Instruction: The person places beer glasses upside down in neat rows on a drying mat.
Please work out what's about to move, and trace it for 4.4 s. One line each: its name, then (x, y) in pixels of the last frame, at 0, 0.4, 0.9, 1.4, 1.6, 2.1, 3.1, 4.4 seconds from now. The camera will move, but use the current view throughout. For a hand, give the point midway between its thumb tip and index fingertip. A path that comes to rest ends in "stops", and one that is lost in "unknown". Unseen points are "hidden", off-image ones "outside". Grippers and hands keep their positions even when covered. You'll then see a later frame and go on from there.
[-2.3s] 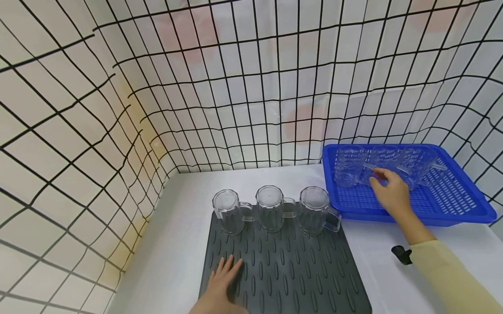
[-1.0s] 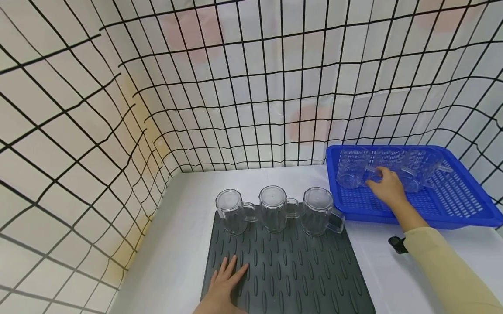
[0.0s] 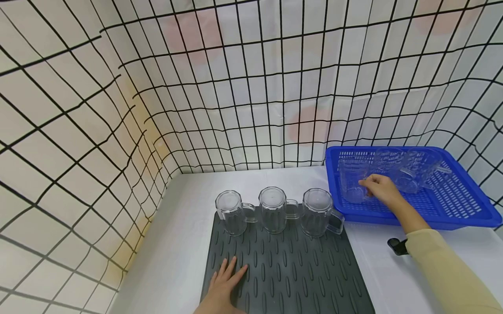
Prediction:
clear beer mug: (354, 181) (357, 184) (364, 186) (368, 180) (368, 179) (364, 176) (341, 180) (303, 204)
right hand: (365, 185) (370, 183) (383, 180) (391, 177) (393, 177) (393, 176) (374, 180) (338, 202)

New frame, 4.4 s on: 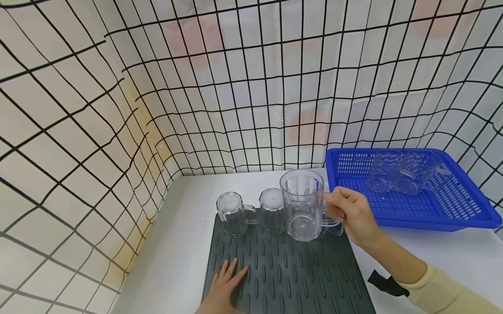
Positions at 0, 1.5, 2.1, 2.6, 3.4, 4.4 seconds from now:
clear beer mug: (303, 205) (285, 225) (286, 228) (286, 233) (279, 254) (285, 271)
left hand: (253, 288) (253, 277) (272, 240) (290, 245) (290, 243) (284, 242)
right hand: (337, 203) (319, 222) (319, 226) (318, 232) (316, 251) (316, 231)

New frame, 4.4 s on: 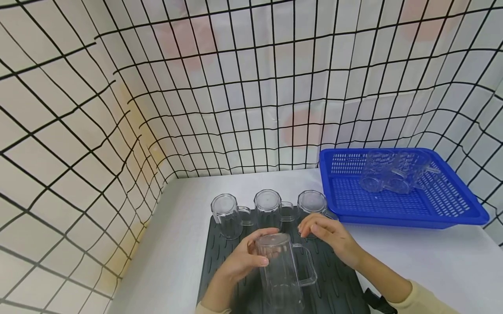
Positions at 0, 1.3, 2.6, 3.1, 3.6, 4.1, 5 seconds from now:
clear beer mug: (281, 271) (274, 261) (242, 254) (227, 247) (223, 246) stops
left hand: (278, 243) (275, 249) (236, 242) (221, 238) (219, 237) (218, 235) (221, 261)
right hand: (310, 231) (296, 245) (263, 245) (247, 239) (243, 237) (242, 235) (274, 218)

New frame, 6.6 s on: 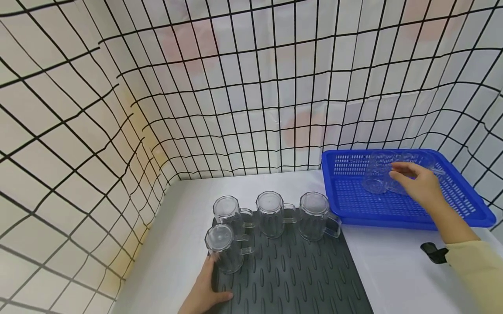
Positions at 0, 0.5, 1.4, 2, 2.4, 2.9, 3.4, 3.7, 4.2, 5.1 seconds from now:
clear beer mug: (378, 174) (378, 174) (378, 174) (379, 175) (380, 177) (380, 179) (384, 183) (383, 180) (377, 176) (357, 180)
right hand: (393, 168) (413, 176) (407, 178) (397, 182) (392, 186) (393, 183) (395, 180) (396, 179) (391, 176) (378, 183)

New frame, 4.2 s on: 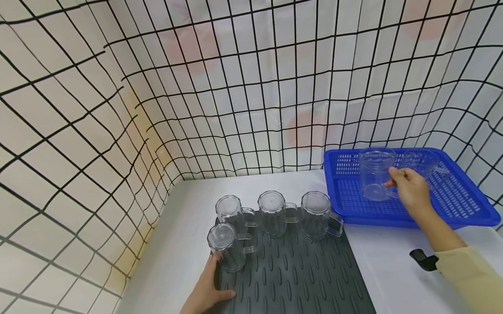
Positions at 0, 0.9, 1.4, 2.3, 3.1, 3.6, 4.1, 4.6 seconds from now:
clear beer mug: (377, 174) (356, 178) (341, 189) (318, 210) (303, 222) (297, 226) (295, 228) (293, 233)
right hand: (393, 175) (379, 182) (368, 195) (349, 212) (334, 220) (327, 223) (325, 226) (323, 230)

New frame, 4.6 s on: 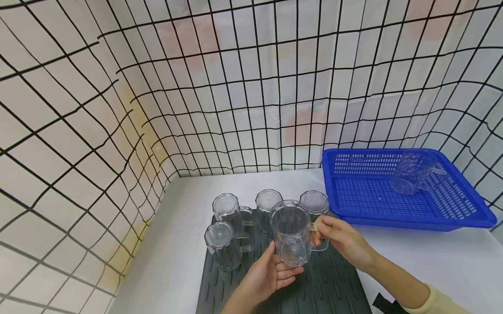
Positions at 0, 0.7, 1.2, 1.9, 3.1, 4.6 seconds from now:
clear beer mug: (292, 233) (289, 244) (287, 264) (280, 272) (281, 271) (273, 251)
left hand: (287, 247) (293, 242) (294, 243) (287, 240) (283, 239) (272, 235)
right hand: (323, 231) (320, 245) (318, 264) (318, 250) (307, 246) (293, 241)

